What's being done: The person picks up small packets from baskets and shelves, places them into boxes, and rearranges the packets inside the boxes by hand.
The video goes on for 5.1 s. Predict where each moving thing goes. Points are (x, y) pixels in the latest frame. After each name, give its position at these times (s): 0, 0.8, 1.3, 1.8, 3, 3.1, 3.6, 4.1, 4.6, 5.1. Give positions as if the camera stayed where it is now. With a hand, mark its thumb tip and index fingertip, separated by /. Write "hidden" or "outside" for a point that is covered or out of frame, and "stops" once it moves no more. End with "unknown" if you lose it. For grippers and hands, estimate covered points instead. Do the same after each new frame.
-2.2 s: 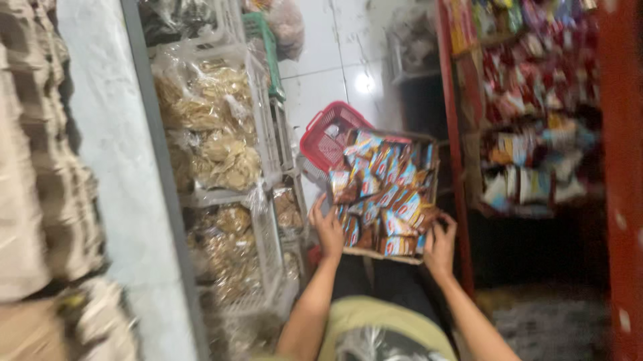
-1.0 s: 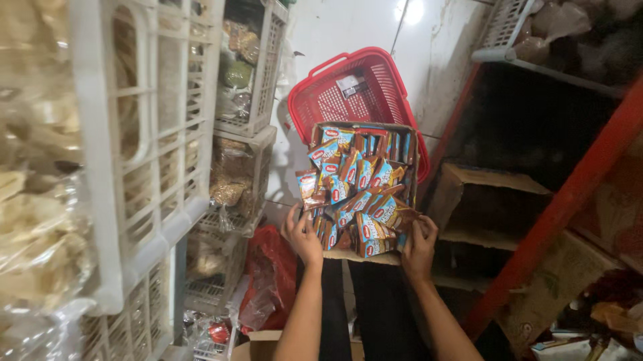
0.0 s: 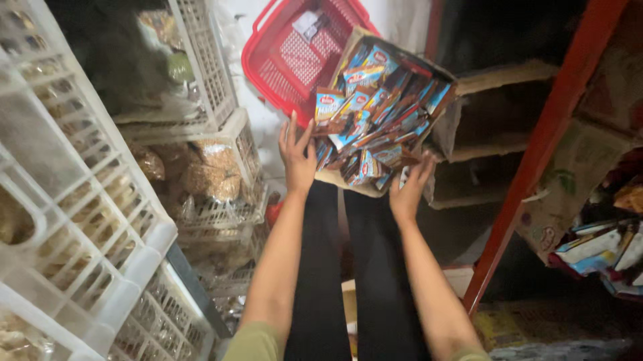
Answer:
white and brown Superco packet: (310, 25) (307, 25) (325, 38) (304, 31) outside outside outside outside outside outside
left hand: (312, 142)/(314, 120) (273, 71)/(263, 22) (268, 79)/(252, 37) (300, 82)/(286, 61) outside outside outside outside outside outside
right hand: (399, 175)/(427, 152) (298, 37)/(303, 30) (296, 33)/(306, 31) (302, 46)/(306, 32) outside outside outside outside outside outside

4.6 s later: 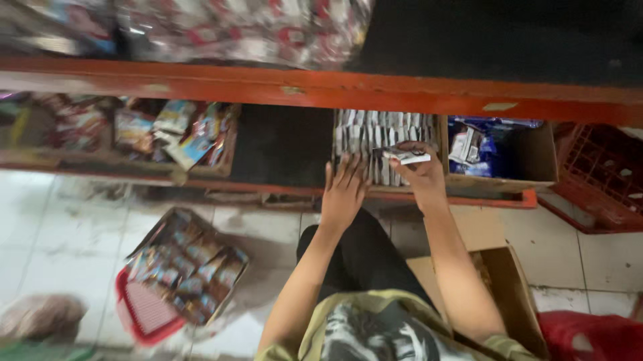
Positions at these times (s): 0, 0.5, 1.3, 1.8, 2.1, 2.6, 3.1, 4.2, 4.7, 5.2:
white and brown Superco packet: (407, 156) (429, 172) (434, 160) (438, 176) (445, 170) (436, 169) (421, 157) (448, 172) (384, 164) (373, 176)
left hand: (369, 180)/(363, 159) (365, 175)/(363, 161) (366, 175)/(363, 161) (366, 180)/(362, 164) (374, 187)/(376, 178) (376, 184)/(377, 178) (352, 177)/(361, 166) (383, 192)/(379, 176) (351, 202)/(348, 185) (345, 195)/(348, 194)
right hand: (396, 162)/(405, 144) (417, 188)/(447, 156) (428, 172)/(442, 163) (433, 192)/(443, 177) (437, 179)/(452, 169) (428, 177)/(441, 160) (423, 165)/(428, 151) (450, 178)/(464, 174) (388, 170)/(394, 155) (373, 181)/(376, 164)

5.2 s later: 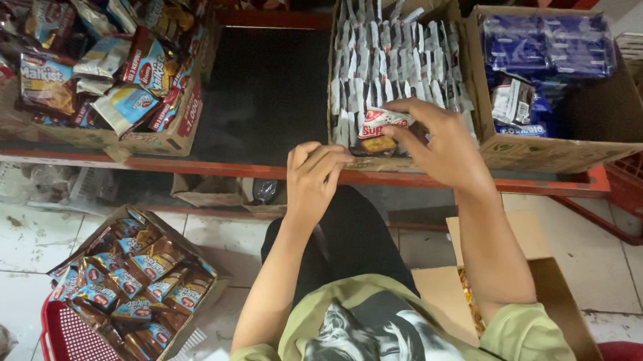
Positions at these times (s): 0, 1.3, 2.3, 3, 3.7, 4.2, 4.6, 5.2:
white and brown Superco packet: (384, 130) (383, 151) (397, 146) (394, 151) (399, 148) stops
white and brown Superco packet: (512, 100) (512, 100) (512, 100) (512, 100) (549, 87) (486, 138) (470, 130) (475, 131)
left hand: (342, 162)/(347, 160) (348, 159)/(353, 157) (377, 161)/(386, 144) (380, 157)/(388, 144) (404, 153)/(411, 146) (387, 141)/(395, 138) (421, 151)/(424, 138) (413, 152)/(425, 125)
right hand: (386, 130)/(390, 106) (397, 158)/(388, 140) (404, 152)/(400, 136) (409, 154)/(406, 139) (533, 99)/(589, 55) (486, 139)/(495, 121) (478, 134)/(493, 103) (479, 141)/(497, 109)

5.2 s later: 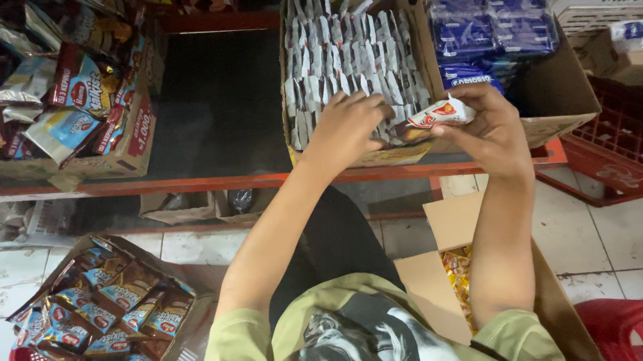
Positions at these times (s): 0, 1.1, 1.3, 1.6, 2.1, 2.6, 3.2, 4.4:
white and brown Superco packet: (434, 119) (396, 134) (397, 131) (400, 144) (392, 146) (393, 148) hidden hidden
left hand: (376, 147)/(384, 119) (348, 142)/(347, 140) (377, 146)/(374, 114) (379, 145)/(374, 143) (344, 150)/(346, 141) (345, 145)/(354, 141) (357, 166)/(358, 132) outside
right hand: (437, 130)/(451, 96) (397, 147)/(385, 115) (412, 138)/(402, 116) (395, 151)/(391, 138) (395, 148)/(381, 138) (399, 145)/(385, 135) (379, 164)/(373, 139) (176, 282)/(164, 257)

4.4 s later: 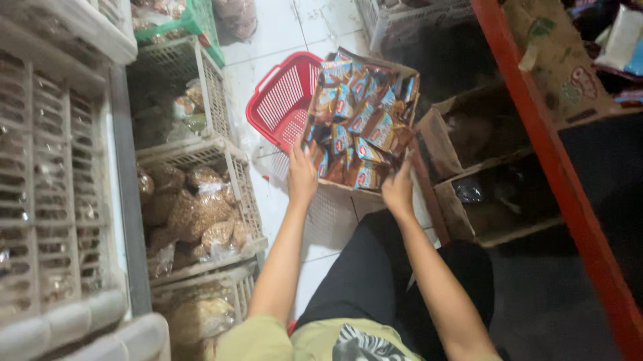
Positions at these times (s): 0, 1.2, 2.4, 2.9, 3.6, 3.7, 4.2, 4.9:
cardboard box of blue-brown cracker packets: (362, 122) (341, 109) (324, 151) (322, 147) (326, 133) (326, 133) (328, 121) (329, 126)
red plastic shopping basket: (291, 102) (291, 102) (291, 102) (291, 102) (305, 119) (307, 115) (315, 110) (305, 109)
left hand: (308, 149)/(298, 135) (329, 165)/(332, 164) (304, 177)/(300, 161) (326, 164)/(299, 146) (316, 198)/(313, 197) (321, 190)/(320, 188) (322, 178)/(318, 170) (293, 145)/(270, 135)
right hand: (388, 169)/(410, 151) (393, 90)/(387, 77) (357, 123)/(346, 114) (359, 108)/(359, 100) (398, 112)/(393, 112) (401, 129)/(397, 135) (364, 131)/(368, 127) (342, 114)/(334, 107)

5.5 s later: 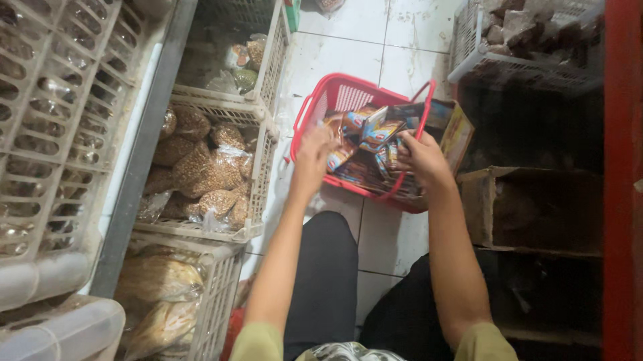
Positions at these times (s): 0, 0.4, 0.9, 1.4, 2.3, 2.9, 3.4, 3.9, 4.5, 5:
cardboard box of blue-brown cracker packets: (397, 148) (401, 150) (407, 137) hidden hidden hidden hidden hidden outside outside
red plastic shopping basket: (367, 142) (382, 148) (377, 99) hidden hidden hidden hidden hidden hidden hidden
left hand: (334, 153)/(329, 135) (325, 139)/(314, 128) (377, 151)/(382, 149) outside unknown
right hand: (403, 134)/(404, 138) (397, 148)/(398, 129) (410, 147)/(405, 129) unknown

